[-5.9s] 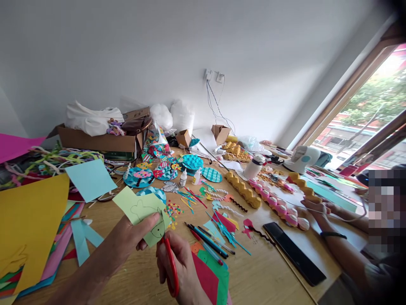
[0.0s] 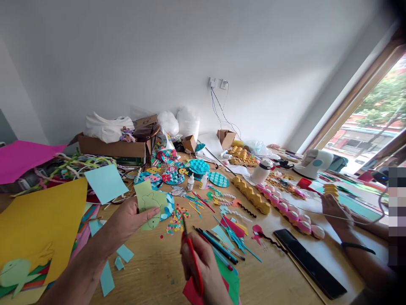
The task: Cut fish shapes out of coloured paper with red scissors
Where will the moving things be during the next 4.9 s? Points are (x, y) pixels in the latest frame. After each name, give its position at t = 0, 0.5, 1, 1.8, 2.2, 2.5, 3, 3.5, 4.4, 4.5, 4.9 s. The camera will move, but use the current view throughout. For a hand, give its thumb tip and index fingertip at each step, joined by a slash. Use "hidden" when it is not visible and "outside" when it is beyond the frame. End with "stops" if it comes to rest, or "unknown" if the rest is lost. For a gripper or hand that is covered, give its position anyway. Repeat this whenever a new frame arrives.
red-handled scissors: (191, 252) (180, 207) (205, 200) (180, 258) (179, 256) (179, 256) (180, 255) (180, 256) (182, 262) stops
light green paper with fish drawing: (151, 203) (158, 216) (177, 192) (162, 201) (165, 205) (165, 205) (166, 205) (167, 207) (169, 212) stops
left hand: (163, 209)/(163, 211) (166, 227)/(165, 227) (163, 200)/(161, 200) (158, 206)/(157, 215) (160, 209)/(159, 216) (160, 209)/(160, 215) (161, 210)/(159, 217) (161, 210)/(161, 220) (164, 216)/(164, 226) stops
right hand: (179, 239)/(183, 256) (165, 215)/(175, 210) (187, 198)/(193, 198) (165, 253)/(182, 272) (168, 249)/(177, 269) (168, 252)/(174, 269) (164, 249)/(171, 268) (166, 252)/(173, 268) (167, 256)/(181, 275) (166, 256)/(181, 274) (168, 256)/(185, 276)

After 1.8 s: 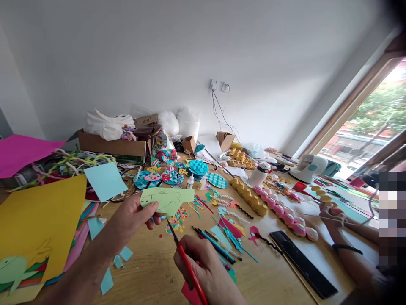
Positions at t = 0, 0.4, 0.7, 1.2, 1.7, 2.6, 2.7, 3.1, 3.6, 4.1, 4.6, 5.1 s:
red-handled scissors: (183, 256) (182, 255) (182, 254) (182, 253) (182, 254) (185, 261) (185, 261) (185, 262) (186, 262) (188, 261) (190, 256) (190, 251)
light green paper with fish drawing: (166, 200) (169, 204) (169, 204) (170, 204) (171, 205) (173, 210) (174, 211) (175, 213) (177, 215) (177, 217) (174, 206) (173, 205)
left hand: (162, 204)/(160, 213) (164, 208)/(163, 214) (164, 208)/(163, 214) (165, 208)/(163, 215) (165, 209)/(164, 218) (168, 215)/(168, 224) (169, 216)/(168, 223) (170, 217)/(170, 224) (172, 220)/(171, 227) (169, 216)/(169, 223) (172, 214)/(173, 214) (175, 214)/(176, 209)
right hand: (169, 251)/(184, 270) (171, 247)/(180, 267) (170, 250)/(177, 267) (167, 247)/(173, 266) (168, 251)/(176, 267) (170, 254)/(183, 273) (169, 254)/(184, 272) (171, 254)/(187, 274) (170, 257)/(188, 274) (178, 259)/(193, 273) (178, 250)/(183, 268) (185, 245)/(179, 260)

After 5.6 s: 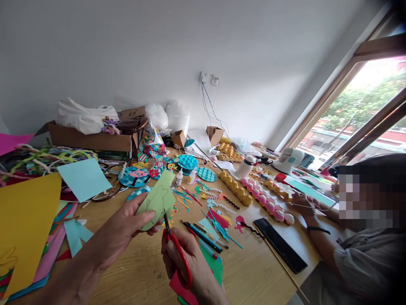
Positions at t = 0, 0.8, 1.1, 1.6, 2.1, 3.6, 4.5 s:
light green paper with fish drawing: (158, 201) (156, 210) stops
left hand: (159, 210)/(163, 204) (165, 212)/(170, 213) (166, 211)/(171, 211) (167, 212)/(169, 216) (166, 213)/(171, 216) (164, 211)/(168, 212) (168, 215)/(170, 220)
right hand: (169, 239)/(164, 255) (168, 238)/(162, 255) (168, 238)/(161, 256) (167, 240)/(161, 257) (167, 241)/(161, 258) (158, 245)/(165, 262) (159, 244)/(167, 265)

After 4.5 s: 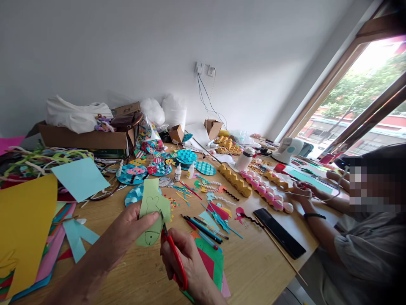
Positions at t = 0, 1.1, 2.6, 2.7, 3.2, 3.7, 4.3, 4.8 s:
light green paper with fish drawing: (152, 210) (151, 213) (151, 216) (151, 216) (151, 217) (151, 220) (151, 222) (159, 224)
left hand: (164, 212)/(167, 216) (161, 213)/(166, 215) (160, 210)/(167, 209) (160, 211)/(167, 210) (161, 212)/(167, 212) (161, 211)/(168, 209) (161, 206)/(167, 202) (165, 207)/(167, 203)

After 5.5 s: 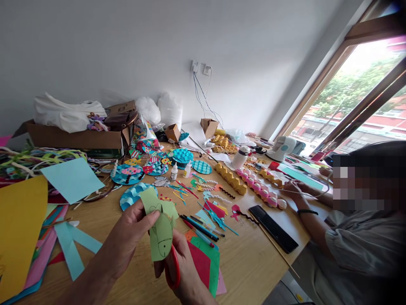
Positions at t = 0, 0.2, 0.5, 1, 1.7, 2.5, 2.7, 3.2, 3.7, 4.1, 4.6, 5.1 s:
red-handled scissors: (173, 254) (174, 258) (174, 260) (173, 262) (174, 264) (174, 259) (172, 253) (172, 250) (169, 249) stops
light green paper with fish drawing: (160, 225) (162, 225) (163, 226) (164, 226) (164, 227) (161, 232) (157, 232) (156, 234) (148, 238) (147, 239) (148, 239) hidden
left hand: (164, 209)/(165, 205) (164, 209)/(166, 209) (164, 210)/(166, 209) (166, 210)/(166, 209) (163, 209)/(164, 212) (165, 214)/(164, 219) (165, 211)/(164, 217) (166, 214)/(166, 220) (162, 217)/(165, 222) (163, 216)/(169, 220) (163, 218)/(168, 221) unknown
right hand: (158, 231)/(147, 251) (160, 233)/(147, 251) (163, 235)/(146, 253) (161, 235)/(148, 255) (162, 237)/(157, 258) (161, 234)/(150, 256) (161, 235)/(156, 259) (161, 233)/(160, 256) (160, 239)/(166, 260) (157, 240)/(162, 261) (158, 241)/(165, 259) (159, 248)/(169, 262)

